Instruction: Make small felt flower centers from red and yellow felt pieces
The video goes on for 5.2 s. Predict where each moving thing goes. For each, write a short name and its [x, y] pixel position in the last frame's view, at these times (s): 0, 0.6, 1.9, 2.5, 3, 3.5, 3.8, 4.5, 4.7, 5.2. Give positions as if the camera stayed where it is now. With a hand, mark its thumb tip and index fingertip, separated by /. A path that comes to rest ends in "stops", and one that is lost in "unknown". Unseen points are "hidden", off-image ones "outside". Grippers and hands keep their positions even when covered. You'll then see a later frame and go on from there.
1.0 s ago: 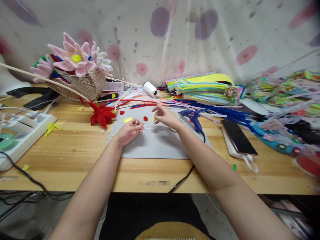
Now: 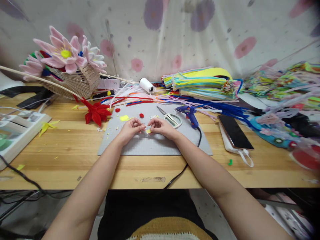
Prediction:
small yellow felt strip: [149, 131] [148, 132] [149, 124] [149, 121] [149, 121] [149, 122] [148, 122] [145, 118] [146, 119] [148, 120]
thin white stick: [146, 127] [147, 128] [147, 124] [145, 122] [144, 122] [144, 122] [143, 123] [137, 120] [138, 121] [140, 121]
left hand: [147, 127]/[140, 124] [147, 127]/[142, 124] [148, 124]/[141, 118] [147, 122]/[138, 118] [147, 123]/[139, 119] [147, 121]/[140, 117] [146, 122]/[139, 118] [143, 120]/[133, 118] [144, 121]/[134, 118] [146, 120]/[137, 115]
right hand: [149, 131]/[148, 126] [150, 132]/[148, 127] [150, 124]/[151, 119] [147, 125]/[149, 117] [145, 125]/[148, 118] [146, 126]/[150, 117] [146, 126]/[149, 117] [151, 123]/[153, 120] [146, 123]/[152, 117] [146, 124]/[152, 116]

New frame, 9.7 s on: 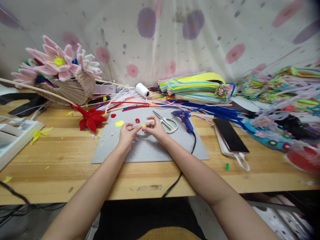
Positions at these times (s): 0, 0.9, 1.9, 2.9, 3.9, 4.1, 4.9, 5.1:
blue hot glue gun: [185, 118] [185, 118] [185, 118] [185, 118] [185, 118] [179, 119] [159, 124] [158, 125]
small yellow felt strip: [143, 126] [143, 127] [141, 128] [141, 127] stops
left hand: [143, 126]/[133, 125] [142, 127]/[130, 126] [143, 127]/[131, 126] [143, 127]/[130, 125] [136, 124]/[126, 126] [137, 124]/[127, 126] stops
right hand: [142, 129]/[148, 120] [140, 132]/[146, 122] [140, 131]/[145, 121] [140, 131]/[145, 121] [183, 127]/[187, 130] unknown

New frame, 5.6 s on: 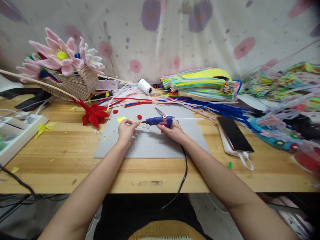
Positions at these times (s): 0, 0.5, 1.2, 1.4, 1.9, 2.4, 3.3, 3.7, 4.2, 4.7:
blue hot glue gun: [160, 121] [160, 122] [161, 123] [169, 116] [188, 111] [189, 113] stops
small yellow felt strip: [141, 123] [141, 124] [140, 123] [139, 121] [135, 120] [133, 120] [141, 122] [142, 123] [141, 125] [143, 128]
left hand: [141, 122]/[131, 122] [141, 122]/[131, 122] [140, 121]/[130, 122] [139, 121]/[129, 121] [136, 119]/[125, 119] [134, 118]/[125, 120] [140, 121]/[130, 121] [142, 122]/[132, 120] [141, 121]/[132, 121] [144, 129]/[143, 122]
right hand: [157, 125]/[159, 130] [157, 126]/[159, 129] [158, 127]/[160, 130] [166, 120]/[169, 127] [183, 113]/[186, 115] [184, 116]/[191, 116] [139, 127]/[142, 120] [139, 130]/[142, 122] [141, 130]/[145, 122] [143, 131]/[148, 121]

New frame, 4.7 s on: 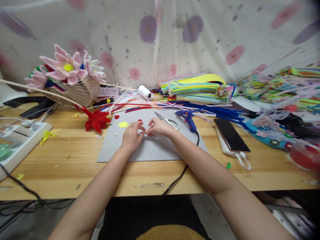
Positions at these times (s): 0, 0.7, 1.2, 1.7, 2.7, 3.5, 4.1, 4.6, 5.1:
white-handled scissors: [169, 123] [166, 122] [163, 112] [152, 128] [149, 129] [141, 126] [131, 122] [133, 123] [136, 119]
small yellow felt strip: [145, 131] [141, 127] [142, 125] [141, 124] [137, 124] [131, 122] [121, 121] [123, 122] [130, 125]
left hand: [145, 133]/[144, 126] [140, 127]/[131, 124] [141, 126]/[132, 124] [140, 125]/[133, 123] [139, 125]/[132, 122] [129, 123]/[123, 120] [122, 121]/[112, 118] stops
right hand: [145, 135]/[149, 125] [166, 125]/[171, 122] [164, 118]/[164, 116] [148, 134]/[153, 129] [147, 135]/[156, 136] [136, 131]/[146, 129] [132, 131]/[139, 122] [132, 131]/[140, 123] [135, 124]/[143, 119]

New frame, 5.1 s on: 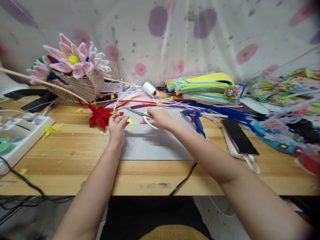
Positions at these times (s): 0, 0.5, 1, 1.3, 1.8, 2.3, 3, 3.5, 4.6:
white-handled scissors: [143, 117] [174, 121] [174, 121] [174, 121] [174, 120] [175, 120] [172, 121] [173, 121] [177, 122]
left hand: [129, 117]/[119, 115] [145, 127]/[136, 119] [156, 143]/[157, 131] [155, 142]/[159, 133] [156, 119]/[154, 109] [154, 116]/[154, 108] [127, 125]/[123, 114] [133, 127]/[133, 117] [140, 125]/[139, 118]
right hand: [140, 122]/[149, 117] [173, 123]/[178, 122] [175, 123]/[178, 121] [175, 123]/[178, 121] [175, 124]/[178, 121] [175, 124]/[178, 119] [175, 122]/[174, 121] [180, 119]/[178, 121] [193, 120]/[195, 119]

